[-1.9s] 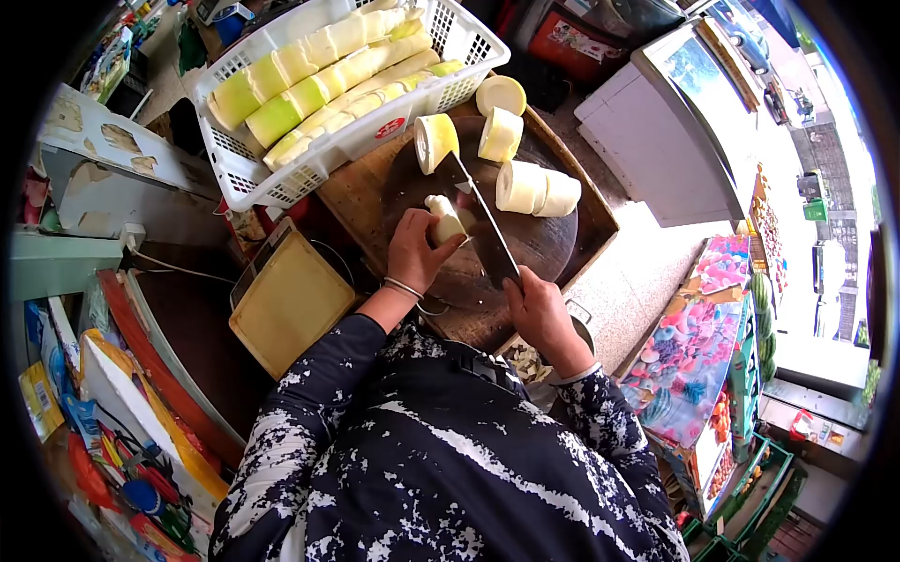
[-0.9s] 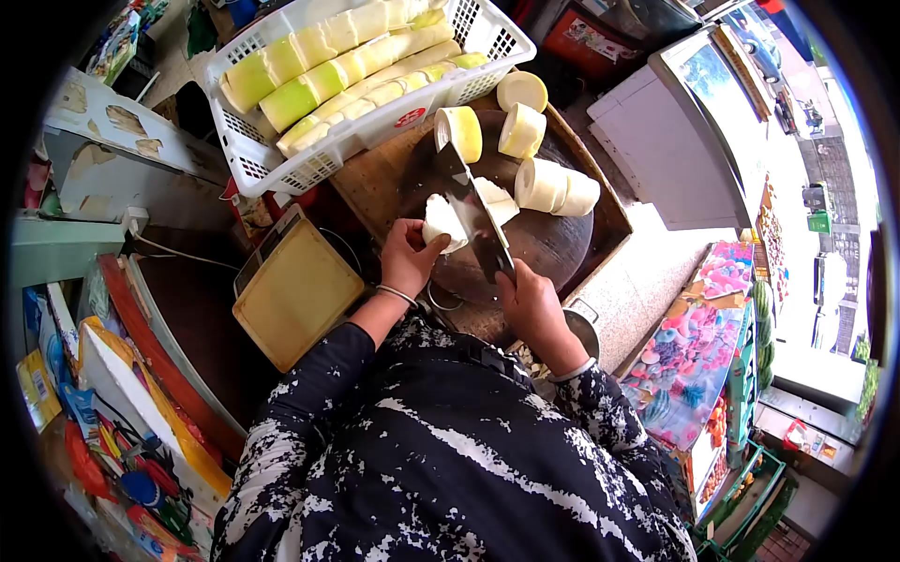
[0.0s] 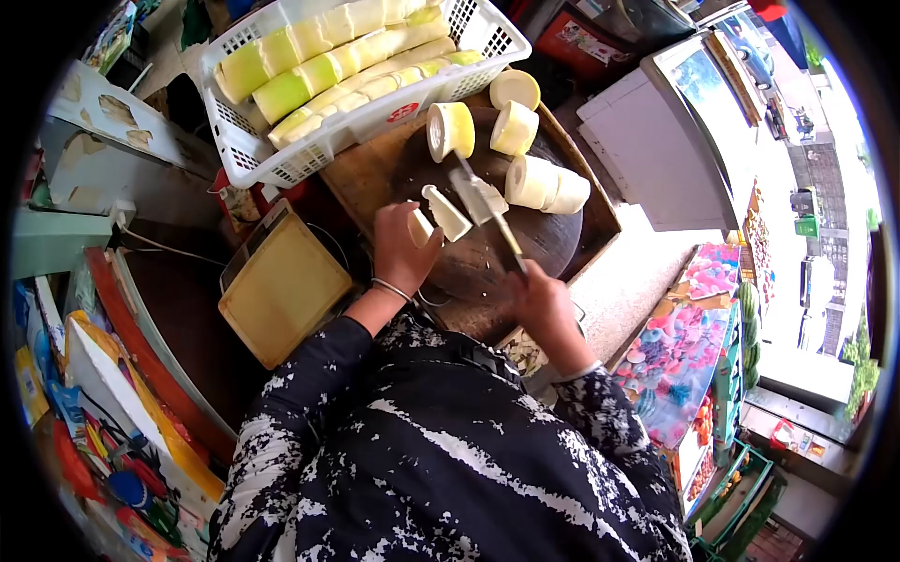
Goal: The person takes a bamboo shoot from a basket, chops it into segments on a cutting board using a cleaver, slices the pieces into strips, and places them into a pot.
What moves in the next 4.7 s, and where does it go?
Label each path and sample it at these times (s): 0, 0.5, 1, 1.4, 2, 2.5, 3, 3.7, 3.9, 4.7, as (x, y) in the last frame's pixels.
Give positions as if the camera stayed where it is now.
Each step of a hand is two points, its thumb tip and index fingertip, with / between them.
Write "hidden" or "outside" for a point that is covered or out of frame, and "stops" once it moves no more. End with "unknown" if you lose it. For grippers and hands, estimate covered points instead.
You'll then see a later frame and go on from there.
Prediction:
steel cleaver: (485, 214) (534, 229) (516, 225) (514, 223) (512, 231) (514, 221) (498, 245) (499, 272) (481, 266) (513, 316)
pale bamboo shoot piece: (442, 215) (456, 205) (450, 211) (449, 213) (459, 202) (442, 213) (443, 219) (446, 217) (447, 217) (475, 229)
left hand: (435, 230)/(415, 205) (484, 220)/(478, 200) (477, 236)/(484, 213) (475, 229)/(483, 212) (475, 230)/(476, 213) (438, 254)/(408, 200) (437, 252)/(423, 193) unknown
right hand: (513, 274)/(518, 271) (557, 280)/(561, 282) (547, 275)/(555, 277) (546, 270)/(554, 270) (542, 277)/(550, 279) (553, 272)/(555, 275) (540, 306)/(541, 307) (489, 313)/(488, 322) (472, 300)/(469, 309) (506, 342)/(500, 346)

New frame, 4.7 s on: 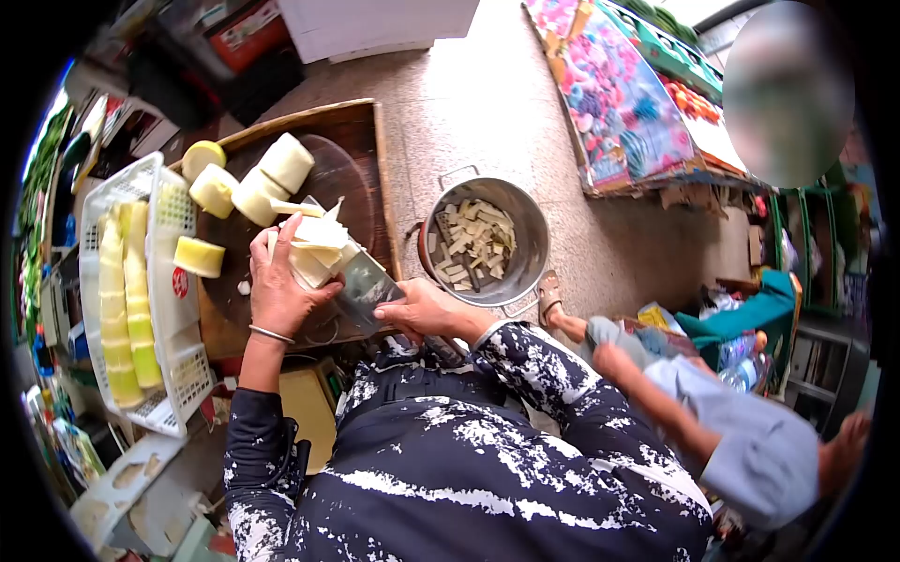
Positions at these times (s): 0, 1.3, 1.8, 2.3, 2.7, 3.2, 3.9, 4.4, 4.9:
steel cleaver: (361, 287) (496, 252) (497, 240) (502, 236) (496, 235) (501, 229) (494, 218) (382, 192) (279, 291)
pale bamboo shoot piece: (315, 244) (469, 245) stops
yellow hollow bamboo shoot segment: (198, 257) (198, 257) (198, 257) (198, 257) (198, 257) (198, 257) (198, 257) (193, 254) (196, 336)
left hand: (332, 282)/(299, 210) (422, 268)/(416, 241) (393, 272)/(384, 248) (388, 266)/(379, 243) (369, 273)/(360, 253) (365, 284)/(354, 263) (229, 288)/(213, 299) (211, 239)/(195, 261) (212, 343)/(195, 334)
right hand: (380, 309)/(386, 313) (504, 282)/(505, 283) (503, 274)/(508, 277) (508, 278)/(513, 278) (502, 264)/(506, 267) (512, 265)/(518, 265) (509, 252)/(507, 257) (427, 245)/(425, 241) (325, 290)/(332, 285)

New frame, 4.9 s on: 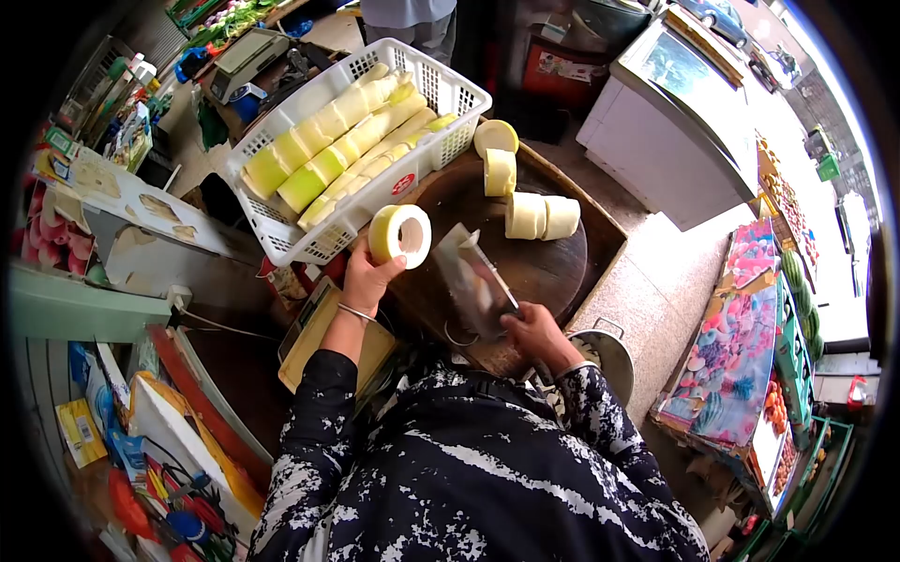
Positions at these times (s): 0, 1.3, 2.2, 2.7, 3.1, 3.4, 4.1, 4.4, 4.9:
steel cleaver: (474, 281) (466, 254) (468, 264) (442, 255) (438, 245) (435, 250) (423, 245) stops
yellow hollow bamboo shoot segment: (401, 236) (459, 262) (428, 302) (431, 296) stops
left hand: (407, 254)/(395, 232) (446, 291)/(447, 264) (422, 294)/(420, 298) (424, 289)/(412, 299) (436, 287)/(417, 295) stops
right hand: (505, 316)/(508, 317) (498, 299)/(508, 297) (493, 303)/(503, 303) (477, 295)/(488, 293) (470, 288)/(481, 284) (465, 286)/(473, 280) (456, 285)/(464, 278) stops

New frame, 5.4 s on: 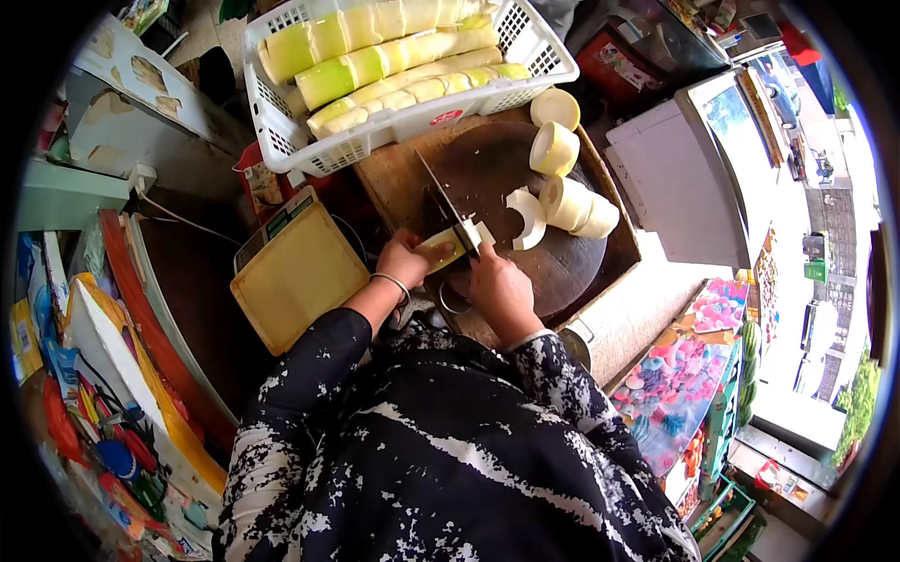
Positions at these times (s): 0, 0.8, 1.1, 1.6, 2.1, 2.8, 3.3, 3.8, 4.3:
steel cleaver: (446, 202) (436, 213) (437, 218) (456, 212) (446, 211) (440, 215) (439, 212) (445, 203) (473, 207)
yellow hollow bamboo shoot segment: (443, 249) (442, 247) (440, 249) (439, 248) (443, 244) (441, 245) (442, 243) (446, 242) (466, 237)
left hand: (452, 241)/(419, 246) (452, 239)/(418, 247) (449, 242)/(418, 248) (444, 246)/(423, 246) (448, 236)/(421, 240) (449, 239)/(418, 241) (450, 240)/(420, 242) (450, 237)/(422, 241) (460, 238)/(437, 225)
right hand: (475, 260)/(482, 256) (476, 272)/(479, 263) (469, 274)/(475, 268) (480, 272)/(489, 266) (476, 266)/(485, 262) (473, 266)/(480, 261) (475, 271)/(480, 262) (472, 263)/(482, 258) (495, 274)/(502, 270)

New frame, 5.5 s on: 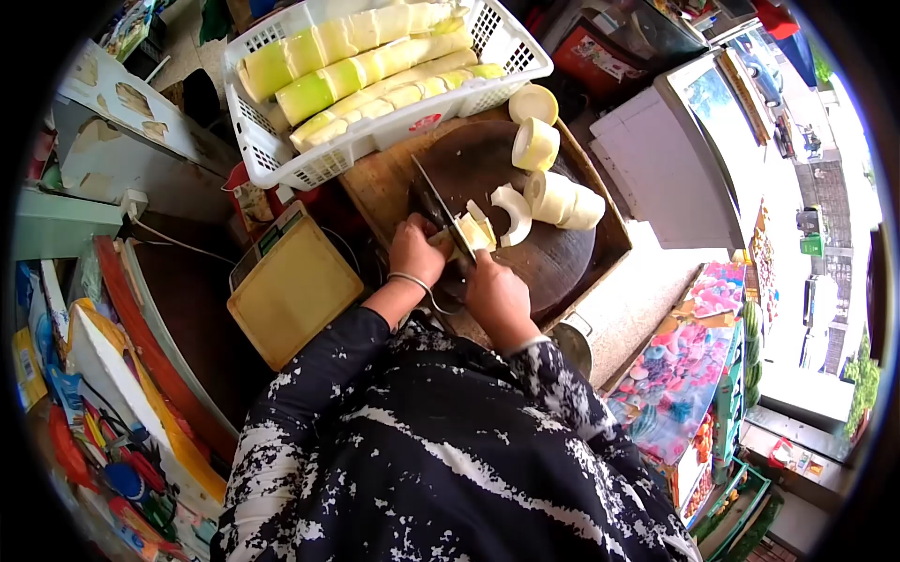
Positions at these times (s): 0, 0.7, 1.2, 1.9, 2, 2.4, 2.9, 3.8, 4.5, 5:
steel cleaver: (443, 209) (442, 214) (438, 209) (441, 215) (442, 215) (442, 216) (436, 220) (433, 218) (427, 220) (426, 219)

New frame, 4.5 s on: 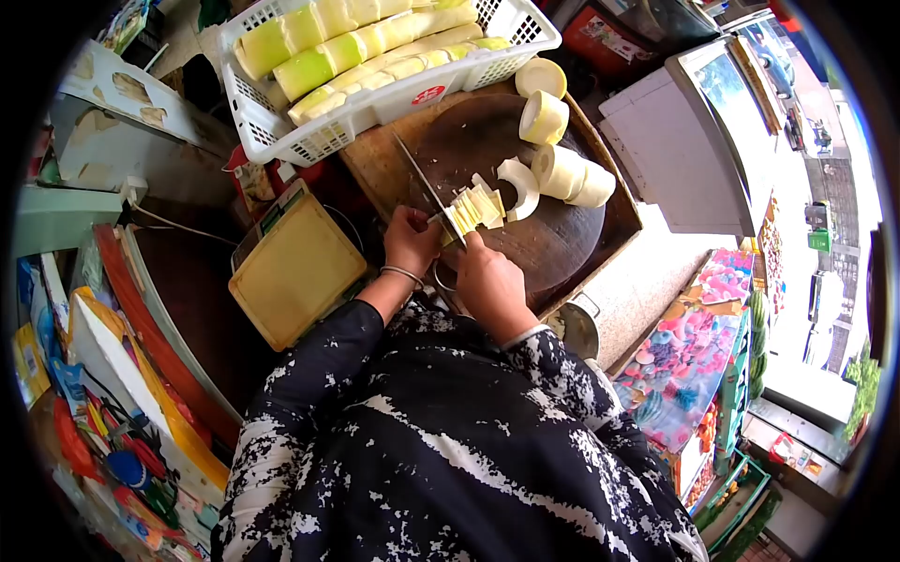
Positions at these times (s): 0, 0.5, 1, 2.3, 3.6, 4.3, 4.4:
steel cleaver: (429, 191) (428, 191) (428, 199) (485, 226) (482, 199) (449, 172) (450, 176)
yellow hollow bamboo shoot segment: (467, 211) (467, 211) (468, 213) (508, 200) stops
half-ring bamboo shoot piece: (523, 188) (523, 188) (523, 188) (523, 188) (429, 236) (435, 227) (433, 229)
left hand: (437, 216)/(424, 217) (438, 216)/(423, 217) (436, 219)/(425, 218) (522, 144)/(501, 142) (413, 242)/(415, 236) (425, 232)/(406, 229) (424, 232)/(406, 229)
right hand: (461, 252)/(472, 251) (461, 254)/(471, 252) (461, 258)/(474, 257) (495, 269)/(503, 265) (501, 250)/(510, 250) (478, 231)/(487, 227) (473, 232)/(483, 226)

